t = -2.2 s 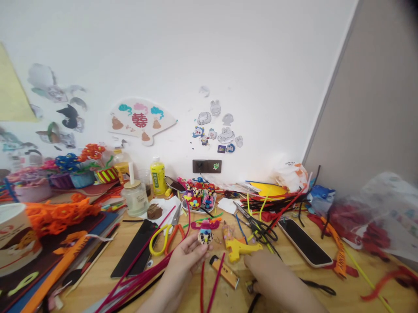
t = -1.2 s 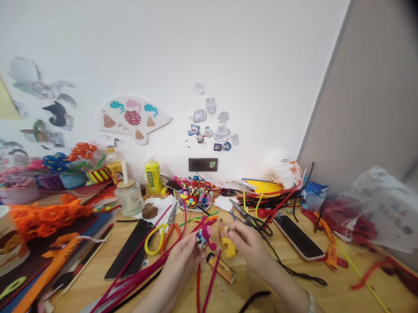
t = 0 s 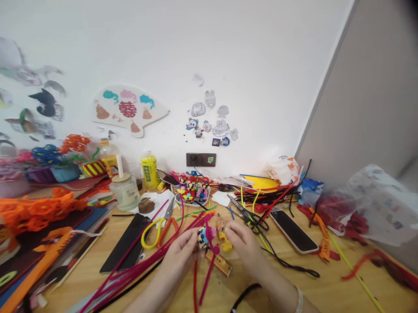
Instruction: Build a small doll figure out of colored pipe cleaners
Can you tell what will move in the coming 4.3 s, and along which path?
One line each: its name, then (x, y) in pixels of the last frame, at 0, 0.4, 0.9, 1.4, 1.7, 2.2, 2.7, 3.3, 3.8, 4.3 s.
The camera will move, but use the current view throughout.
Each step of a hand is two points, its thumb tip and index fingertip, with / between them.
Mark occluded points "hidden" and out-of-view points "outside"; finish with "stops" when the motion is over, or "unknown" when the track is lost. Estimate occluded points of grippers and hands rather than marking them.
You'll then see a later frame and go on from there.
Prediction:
pipe cleaner doll with magenta hat: (205, 237) (206, 237) (206, 238) (206, 238) (207, 240) (208, 241) (208, 241) (204, 240) (204, 241) (208, 247)
small yellow and black doll part: (221, 233) (221, 235) (221, 238) (221, 236) (222, 234) (222, 234) (226, 239) (226, 236) (226, 233) (223, 242)
left hand: (202, 233)/(209, 230) (204, 233)/(210, 232) (203, 233)/(210, 232) (205, 234)/(212, 233) (205, 235)/(212, 233) (206, 237)/(212, 238) (206, 236)/(212, 236) (203, 237)/(209, 236) (205, 243)/(210, 250) (208, 247)/(211, 258)
right hand: (225, 230)/(229, 242) (227, 236)/(227, 245) (224, 239)/(224, 247) (225, 237)/(224, 244) (226, 235)/(225, 241) (225, 235)/(225, 240) (226, 240)/(226, 244) (225, 236)/(225, 242) (225, 233)/(225, 241) (225, 243)/(227, 253)

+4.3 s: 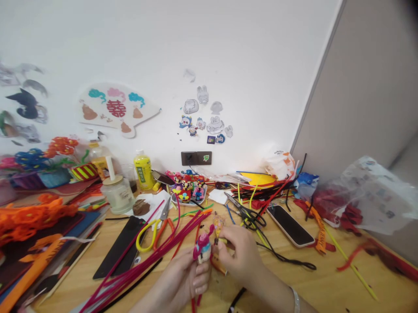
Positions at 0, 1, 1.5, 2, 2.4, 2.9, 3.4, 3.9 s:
pipe cleaner doll with magenta hat: (203, 247) (204, 248) (204, 247) (203, 248) (203, 246) (203, 237) (204, 236) (200, 235)
small yellow and black doll part: (219, 242) (217, 244) (217, 246) (216, 251) (215, 253) (231, 222) (227, 221) (221, 230)
left hand: (203, 247)/(207, 258) (203, 247)/(204, 261) (204, 249)/(203, 262) (203, 249)/(203, 262) (202, 248)/(202, 263) (199, 240)/(201, 244) (202, 241)/(205, 236) (201, 241)/(198, 239)
right hand: (221, 242)/(223, 252) (219, 245)/(220, 253) (219, 247)/(221, 253) (217, 251)/(219, 256) (215, 257)/(215, 258) (227, 223)/(226, 236) (215, 225)/(213, 225) (208, 236)/(208, 233)

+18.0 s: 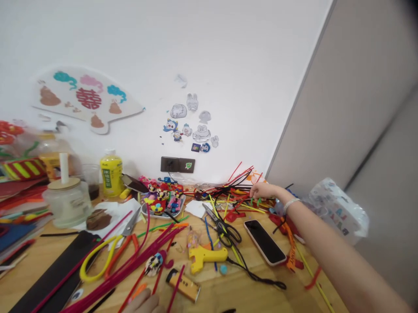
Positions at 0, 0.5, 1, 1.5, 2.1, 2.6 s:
green pipe cleaner: hidden (182, 296) outside outside stops
right hand: (248, 196)/(248, 197) (185, 283)/(178, 290) outside (174, 312)/outside outside outside

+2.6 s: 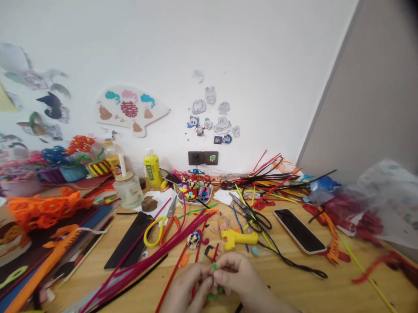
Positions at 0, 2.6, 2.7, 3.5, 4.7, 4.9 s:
green pipe cleaner: (214, 280) (211, 292) (212, 290) (218, 292) (223, 288) (221, 290)
right hand: (213, 277)/(214, 277) (213, 276)/(212, 274) (212, 275)/(212, 271) (212, 265)/(216, 266) (215, 262)/(222, 273) (216, 265)/(220, 275)

